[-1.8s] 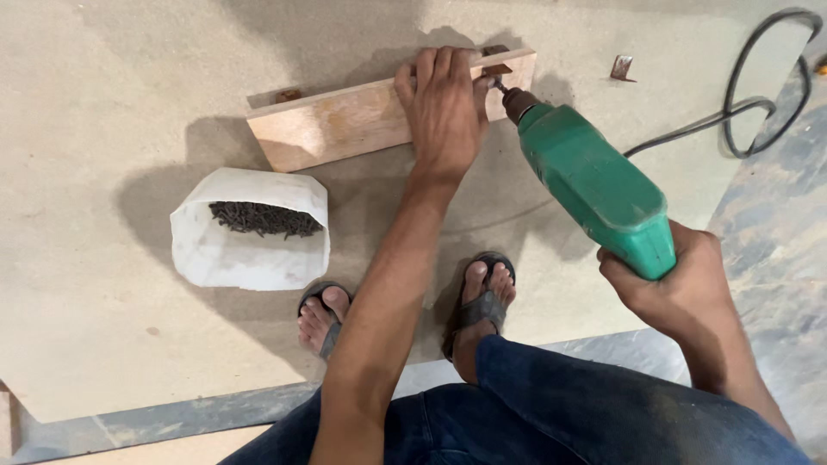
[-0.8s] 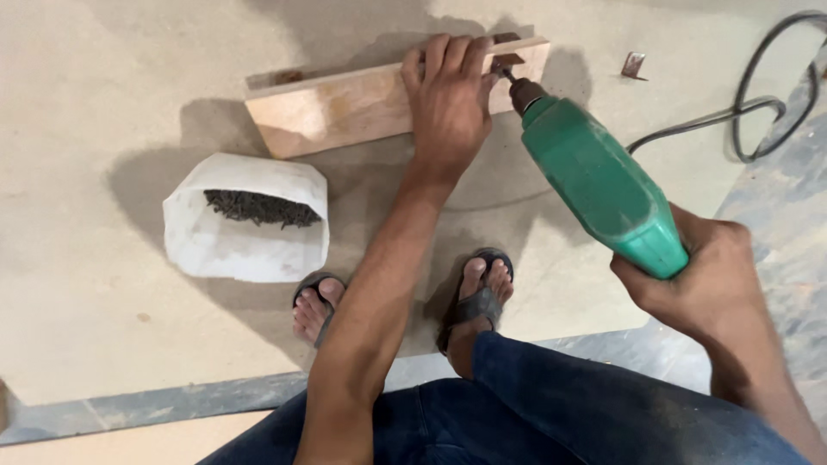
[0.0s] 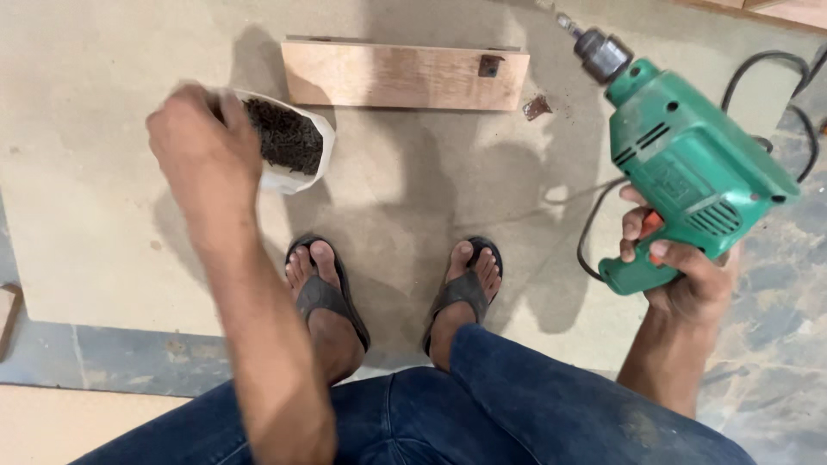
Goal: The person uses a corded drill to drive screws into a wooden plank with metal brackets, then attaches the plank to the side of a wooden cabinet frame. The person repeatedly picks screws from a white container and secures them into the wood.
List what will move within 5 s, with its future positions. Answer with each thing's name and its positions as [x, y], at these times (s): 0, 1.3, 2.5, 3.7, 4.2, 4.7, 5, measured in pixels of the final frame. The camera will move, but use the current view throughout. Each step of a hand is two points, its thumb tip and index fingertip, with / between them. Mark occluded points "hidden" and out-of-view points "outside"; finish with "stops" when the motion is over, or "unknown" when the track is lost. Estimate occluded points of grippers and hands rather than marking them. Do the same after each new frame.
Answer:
green corded drill: [685, 168] [558, 178] [538, 169] [531, 154] [530, 152] [556, 143] [553, 157]
short wooden plank: [404, 76] [404, 76] [404, 76] [404, 76] [404, 76] [384, 59] [389, 60]
small black screw: hidden [396, 68] [411, 53] [473, 56] [473, 53] [481, 51] [486, 58]
left hand: [231, 93]/[232, 105] [372, 65]/[379, 51] [396, 51]/[417, 50] [464, 64]/[470, 58] [463, 61]/[469, 54] [446, 55]/[431, 45] [454, 56]/[440, 45]
right hand: [660, 248]/[662, 187] [569, 265]/[552, 208] [534, 249]/[533, 211] [535, 237]/[574, 138] [538, 235]/[574, 131] [568, 220]/[588, 123] [555, 227]/[588, 132]

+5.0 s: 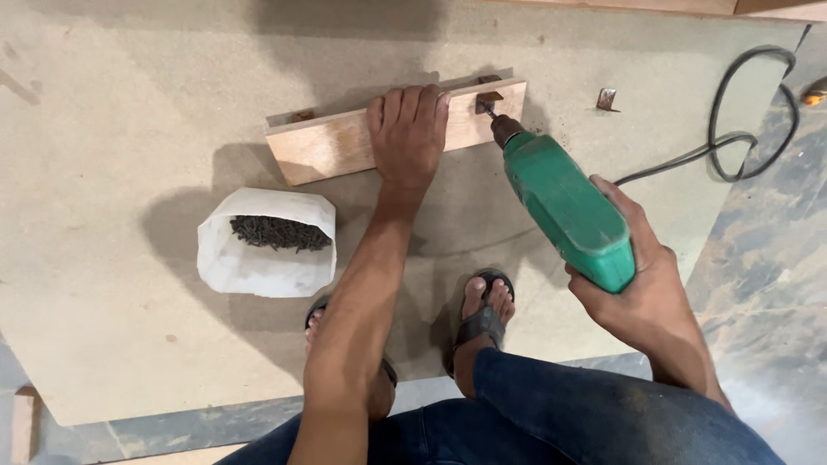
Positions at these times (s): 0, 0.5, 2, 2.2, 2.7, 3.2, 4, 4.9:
green corded drill: [566, 204] [568, 206] [629, 204] [677, 201] [647, 116] [585, 170] [558, 240] [574, 247]
white plastic container of screws: [266, 242] [266, 242] [266, 242] [266, 242] [254, 217] [122, 234] [176, 256] [176, 256]
short wooden plank: [395, 130] [394, 129] [521, 128] stops
small black screw: hidden hidden hidden hidden hidden hidden [398, 119] [499, 116]
left hand: [450, 99]/[435, 89] [447, 95]/[434, 87] [445, 93]/[438, 46] [337, 156]/[328, 144] [246, 203]/[248, 199] [131, 244]/[134, 228] [392, 101]/[408, 108] [505, 97]/[500, 109]
right hand: [575, 273]/[599, 179] [589, 280]/[602, 173] [637, 291]/[630, 213] [666, 291]/[662, 235] [654, 189]/[671, 85] [585, 268]/[591, 168] [570, 317]/[561, 253] [572, 303]/[566, 252]

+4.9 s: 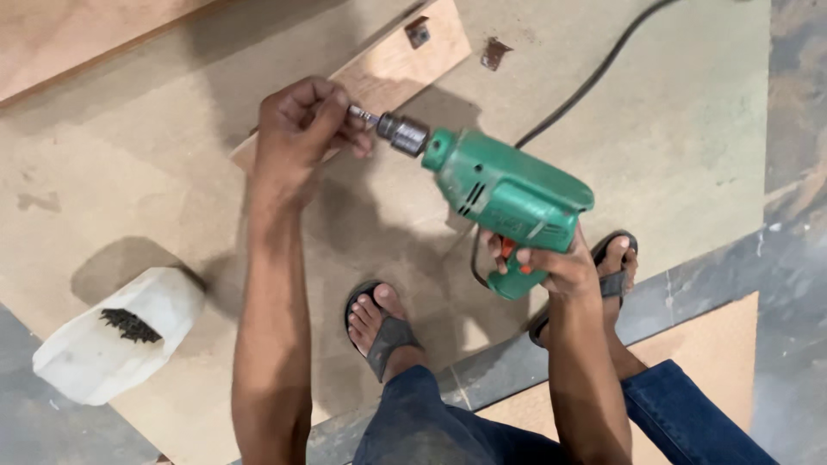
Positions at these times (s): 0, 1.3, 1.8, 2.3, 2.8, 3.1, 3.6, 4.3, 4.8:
green corded drill: [507, 194] [583, 136] [526, 162] [507, 167] [492, 205] [489, 201] [496, 200] [470, 210] [435, 211]
rusty metal angle bracket: hidden [328, 144] [316, 164] [316, 161] [310, 153] [310, 143] [315, 134] [315, 138] [309, 145]
small black screw: [351, 108] hidden hidden [368, 77] [336, 149] [342, 147] [357, 144] [343, 141] [326, 145]
left hand: [341, 91]/[353, 101] [343, 161]/[336, 146] [341, 158]/[327, 154] [337, 151]/[306, 136] [338, 148]/[309, 135] [339, 147]/[307, 133] [350, 149]/[309, 136] [346, 146]/[310, 134] [344, 146]/[320, 133]
right hand: [523, 254]/[505, 201] [578, 213]/[562, 157] [531, 232]/[509, 181] [516, 238]/[494, 193] [517, 269]/[497, 202] [520, 261]/[503, 175] [530, 253]/[515, 174] [514, 274]/[494, 183] [477, 275]/[458, 182]

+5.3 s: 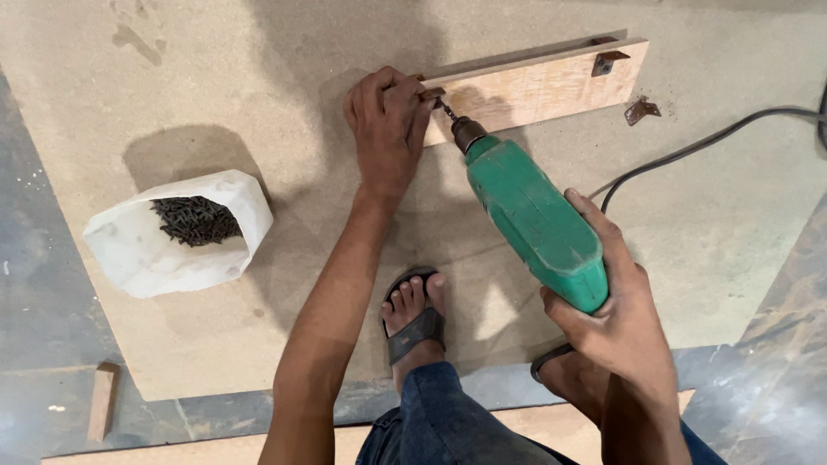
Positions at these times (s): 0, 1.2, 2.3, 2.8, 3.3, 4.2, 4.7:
green corded drill: [534, 217] [529, 215] [523, 215] [526, 229] [516, 233] [505, 209] [636, 183]
rusty metal angle bracket: [432, 96] [434, 94] [436, 94] [445, 106] [444, 106] [437, 95] [438, 98]
small black screw: [442, 103] [441, 106] [440, 105] [443, 114] [440, 115] [425, 109] hidden
left hand: [431, 101]/[418, 82] [430, 97]/[420, 79] [430, 97]/[419, 78] [438, 114]/[432, 87] [438, 119]/[431, 94] [430, 104]/[415, 79] [178, 215]/[166, 221]
right hand: [554, 299]/[575, 200] [553, 300]/[571, 199] [549, 299]/[563, 193] [546, 309]/[563, 191] [551, 316]/[555, 197] [552, 291]/[533, 168] [619, 272]/[638, 219]

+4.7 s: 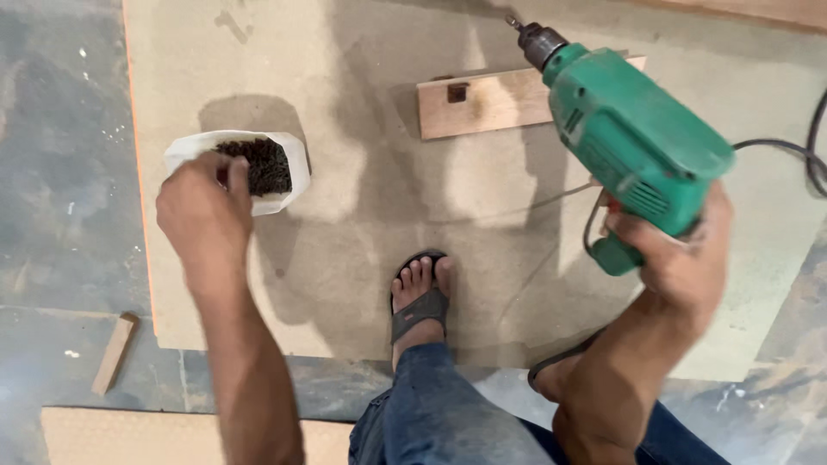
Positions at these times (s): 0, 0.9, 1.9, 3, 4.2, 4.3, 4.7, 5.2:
green corded drill: [631, 139] [643, 144] [558, 174] [553, 204] [520, 195] [521, 193] [528, 191] [536, 183]
small black screw: hidden hidden [395, 79] [455, 108] [465, 97] [466, 95] [492, 87] hidden
left hand: [242, 161]/[231, 166] [247, 171]/[236, 147] [378, 78]/[397, 82] [449, 102]/[458, 111] [459, 96]/[470, 98] [461, 97]/[472, 99] [460, 100]/[464, 113] [443, 74]/[429, 86]
right hand: [618, 219]/[634, 174] [631, 225]/[654, 163] [588, 250]/[571, 206] [575, 267]/[589, 188] [536, 264]/[559, 177] [535, 265]/[560, 175] [541, 264]/[570, 178] [521, 249]/[547, 171]

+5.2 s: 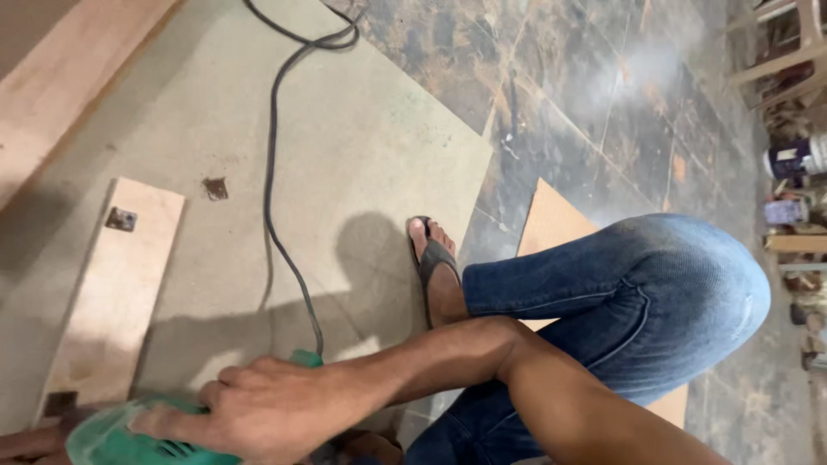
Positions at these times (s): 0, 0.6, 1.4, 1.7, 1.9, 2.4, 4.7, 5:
green corded drill: [149, 437] [150, 432] [160, 425] [157, 421] [164, 421] [139, 421] [159, 338] [135, 386]
short wooden plank: [111, 310] [117, 297] [132, 296] [137, 293] [147, 289] [135, 286] [292, 203] [292, 203]
left hand: [54, 396]/[61, 412] [34, 396]/[40, 413] [29, 395]/[30, 409] [33, 393]/[32, 406] [28, 393]/[29, 404] [21, 389]/[20, 399] unknown
right hand: [225, 459]/[140, 422] [215, 443]/[129, 406] [221, 430]/[139, 405] [242, 404]/[145, 388] [230, 414]/[133, 396] [204, 403]/[106, 389] [252, 353]/[179, 300] [220, 407]/[126, 361]

